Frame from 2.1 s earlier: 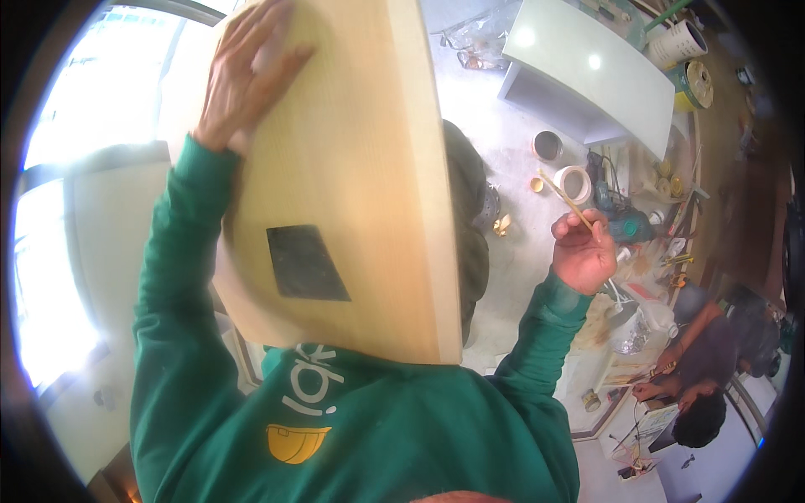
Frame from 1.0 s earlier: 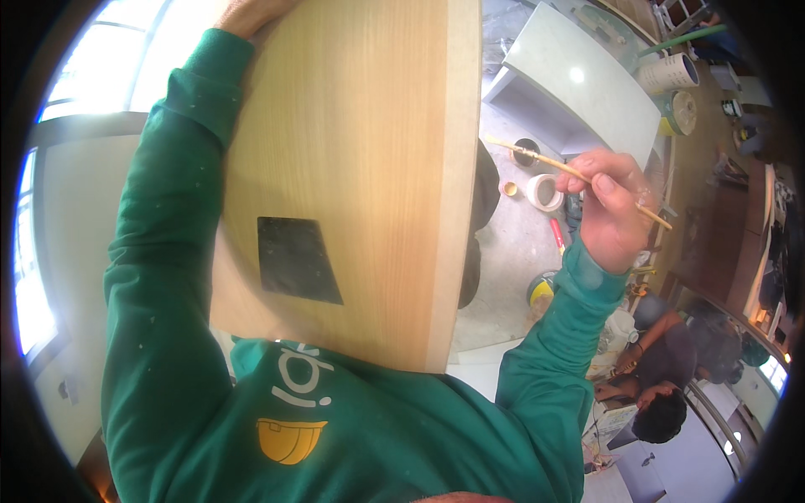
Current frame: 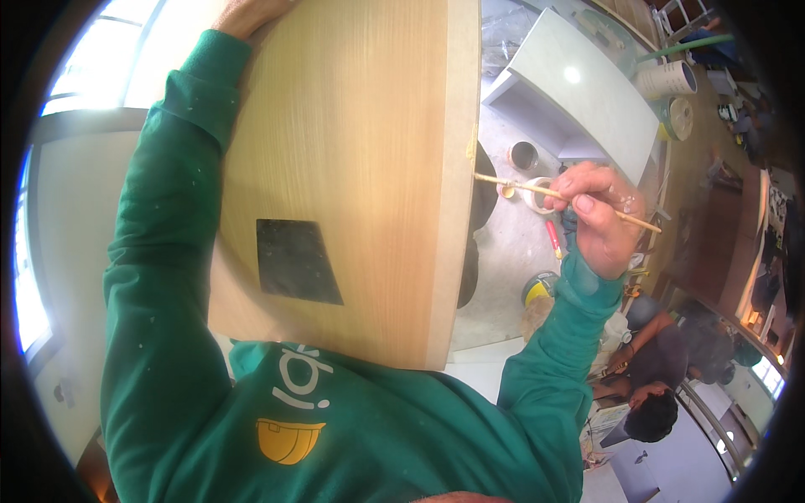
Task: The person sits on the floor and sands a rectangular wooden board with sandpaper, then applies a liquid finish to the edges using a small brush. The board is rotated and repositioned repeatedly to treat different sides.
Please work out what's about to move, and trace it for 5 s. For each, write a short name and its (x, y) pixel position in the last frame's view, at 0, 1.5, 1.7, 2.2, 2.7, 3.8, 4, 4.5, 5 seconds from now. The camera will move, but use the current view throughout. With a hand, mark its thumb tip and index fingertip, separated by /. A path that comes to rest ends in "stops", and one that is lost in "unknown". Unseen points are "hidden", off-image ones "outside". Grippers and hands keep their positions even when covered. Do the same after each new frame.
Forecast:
rectangular wooden board: (350, 163) (353, 160) (352, 161) (353, 158) (355, 161) (317, 163) (342, 168) (330, 124) (303, 140)
thin tan-handled brush: (569, 199) (593, 164) (575, 177) (580, 171) (597, 170) (571, 97) (594, 178) (566, 216) (546, 231)
left hand: outside outside outside outside outside (165, 132)/(171, 125) (183, 89)/(186, 110) (184, 53)/(186, 77) (183, 66)/(179, 92)
right hand: (586, 196)/(568, 184) (587, 157)/(569, 143) (589, 172)/(568, 161) (589, 164)/(569, 154) (592, 161)/(571, 153) (531, 68)/(560, 61) (565, 146)/(598, 141) (566, 216)/(565, 197) (537, 218)/(537, 212)

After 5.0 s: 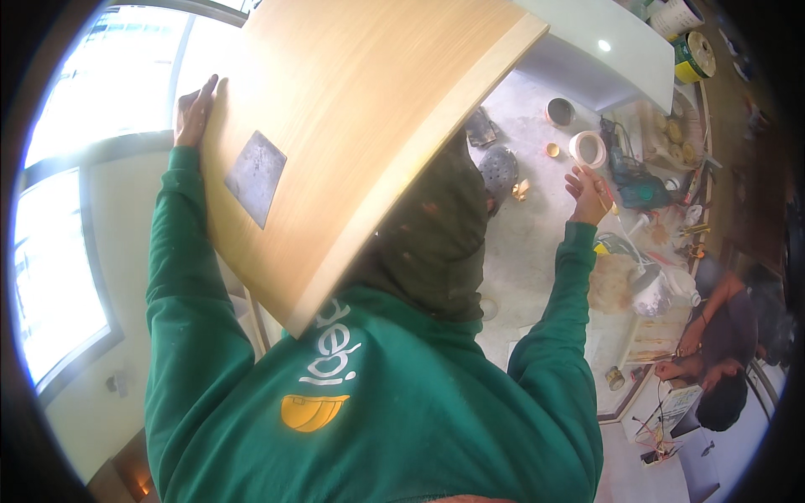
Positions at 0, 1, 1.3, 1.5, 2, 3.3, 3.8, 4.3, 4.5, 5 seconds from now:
rectangular wooden board: (337, 126) (341, 130) (335, 138) (347, 132) (365, 121) (371, 121) (374, 118) stops
thin tan-handled brush: (595, 184) (574, 159) (570, 161) (577, 169) (623, 171) (619, 163) (648, 136) (657, 126) (646, 135) (654, 139)
left hand: (212, 78)/(213, 102) (200, 82)/(206, 100) (203, 81)/(206, 90) (210, 77)/(213, 91) (215, 72)/(216, 82) (212, 76)/(218, 77) (211, 75)/(217, 77) (211, 76)/(217, 75) (211, 74)/(217, 77) (212, 71)/(215, 93)
right hand: (583, 170)/(582, 165) (564, 152)/(563, 151) (567, 155)/(565, 155) (587, 168)/(581, 167) (644, 175)/(628, 161) (629, 158)/(619, 139) (649, 135)/(640, 115) (656, 125)/(646, 108) (650, 125)/(639, 108) (654, 135)/(646, 112)

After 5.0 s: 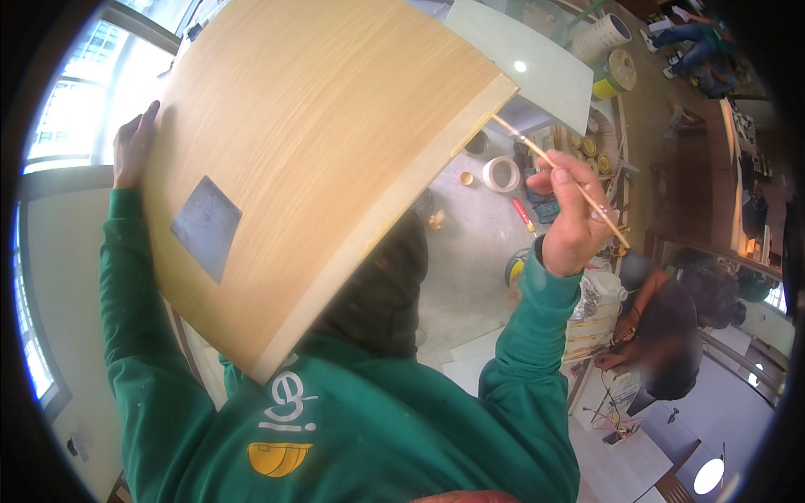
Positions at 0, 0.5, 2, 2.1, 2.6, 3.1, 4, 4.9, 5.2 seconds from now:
rectangular wooden board: (302, 160) (298, 156) (237, 146) (233, 146) (219, 149) (212, 143) (210, 129) (195, 134) (194, 138)
thin tan-handled brush: (561, 172) (581, 154) (498, 226) (496, 218) (477, 195) (477, 155) stops
left hand: (151, 106)/(151, 130) (153, 105)/(148, 132) (128, 128)/(129, 157) (127, 131)/(126, 165) (119, 137)/(119, 169) (116, 136)/(114, 167) (127, 116)/(132, 137) (119, 124)/(122, 149) (118, 130)/(125, 149)
right hand: (561, 169)/(555, 149) (569, 148)/(559, 132) (498, 215)/(494, 213) (498, 210)/(494, 208) (480, 195)/(475, 193) (475, 148)/(468, 150) (492, 150)/(490, 155) (537, 167)/(539, 168) (536, 169)/(538, 170)

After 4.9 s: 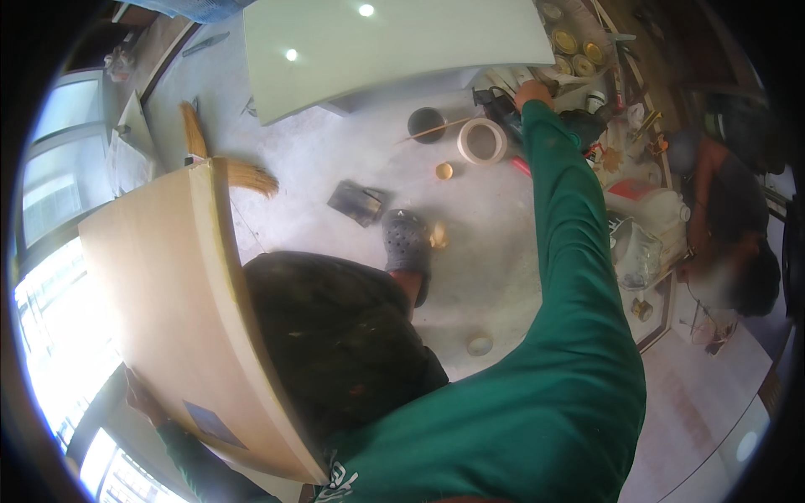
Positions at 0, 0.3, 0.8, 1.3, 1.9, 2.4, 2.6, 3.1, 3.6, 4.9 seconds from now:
rectangular wooden board: (179, 321) (181, 323) (184, 325) (171, 324) (196, 305) (213, 292) (211, 295) (218, 316) (219, 324) (250, 315)
long red-handled brush: hidden hidden hidden (552, 75) (631, 133) (675, 223) (660, 236) (519, 186) (477, 166) (527, 182)
left hand: (127, 373)/(144, 384) (130, 377)/(146, 380) (130, 377)/(142, 375) (126, 375)/(138, 379) (131, 375)/(147, 389) (141, 367)/(158, 375) (141, 369)/(158, 380) (146, 390)/(151, 383) (145, 395)/(149, 386) (143, 384)/(144, 375)
right hand: (519, 92)/(522, 90) (520, 94)/(523, 92) (518, 95)/(521, 91) (541, 72)/(547, 73) (648, 128)/(666, 122) (692, 209)/(686, 180) (640, 220)/(625, 204) (489, 180)/(486, 180) (464, 165)/(466, 162) (520, 170)/(513, 164)

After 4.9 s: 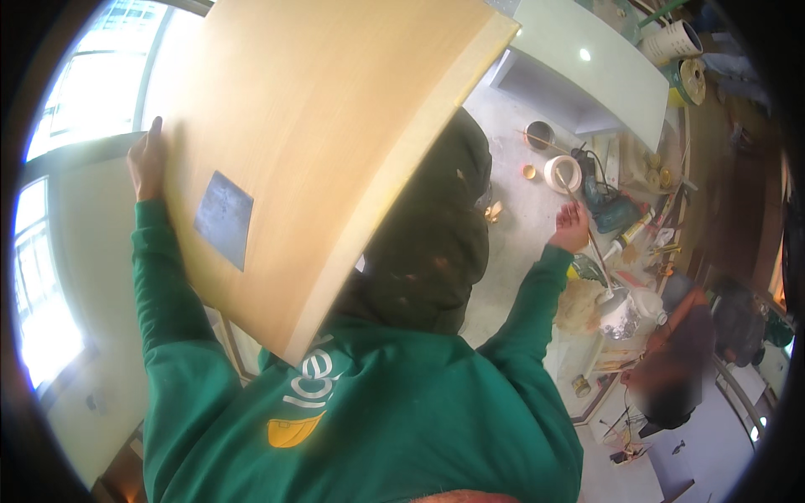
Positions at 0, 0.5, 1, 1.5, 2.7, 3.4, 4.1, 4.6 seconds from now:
rectangular wooden board: (308, 151) (331, 146) (336, 152) (339, 152) (340, 157) (344, 153) (341, 147) (336, 138)
long red-handled brush: (580, 219) (579, 251) (579, 258) (594, 229) (549, 288) (524, 313) (578, 261) (642, 208)
left hand: (155, 124)/(160, 121) (170, 113)/(175, 96) (168, 106)/(177, 119) (172, 109)/(176, 109) (171, 104)/(177, 116) (174, 104)/(178, 99) (174, 105)/(179, 108) (175, 108)/(178, 106)
right hand: (582, 207)/(578, 201) (598, 261)/(589, 235) (570, 248)/(566, 220) (586, 210)/(579, 188) (528, 274)/(527, 248) (505, 290)/(501, 267) (557, 230)/(552, 204) (607, 179)/(603, 155)

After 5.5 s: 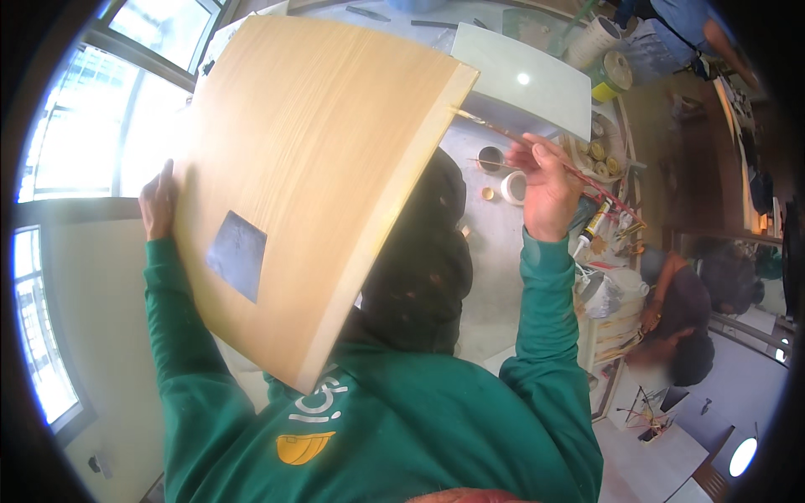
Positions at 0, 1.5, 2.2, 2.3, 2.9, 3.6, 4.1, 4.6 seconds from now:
rectangular wooden board: (302, 182) (306, 184) (307, 189) (307, 189) (318, 193) (290, 202) (308, 226) (305, 215)
long red-handled brush: (551, 157) (568, 133) (538, 230) (525, 215) (529, 212) (414, 276) (497, 249) (566, 264)
left hand: (165, 165)/(168, 188) (165, 162)/(168, 186) (167, 162)/(172, 179) (169, 160)/(173, 178) (173, 158)/(178, 167) (181, 153)/(183, 130) (169, 215)/(181, 242) (184, 244)/(188, 232)
right hand: (541, 148)/(529, 135) (556, 121)/(543, 113) (524, 214)/(510, 200) (522, 207)/(506, 196) (537, 202)/(518, 195) (401, 271)/(387, 286) (494, 234)/(477, 257) (583, 252)/(558, 250)

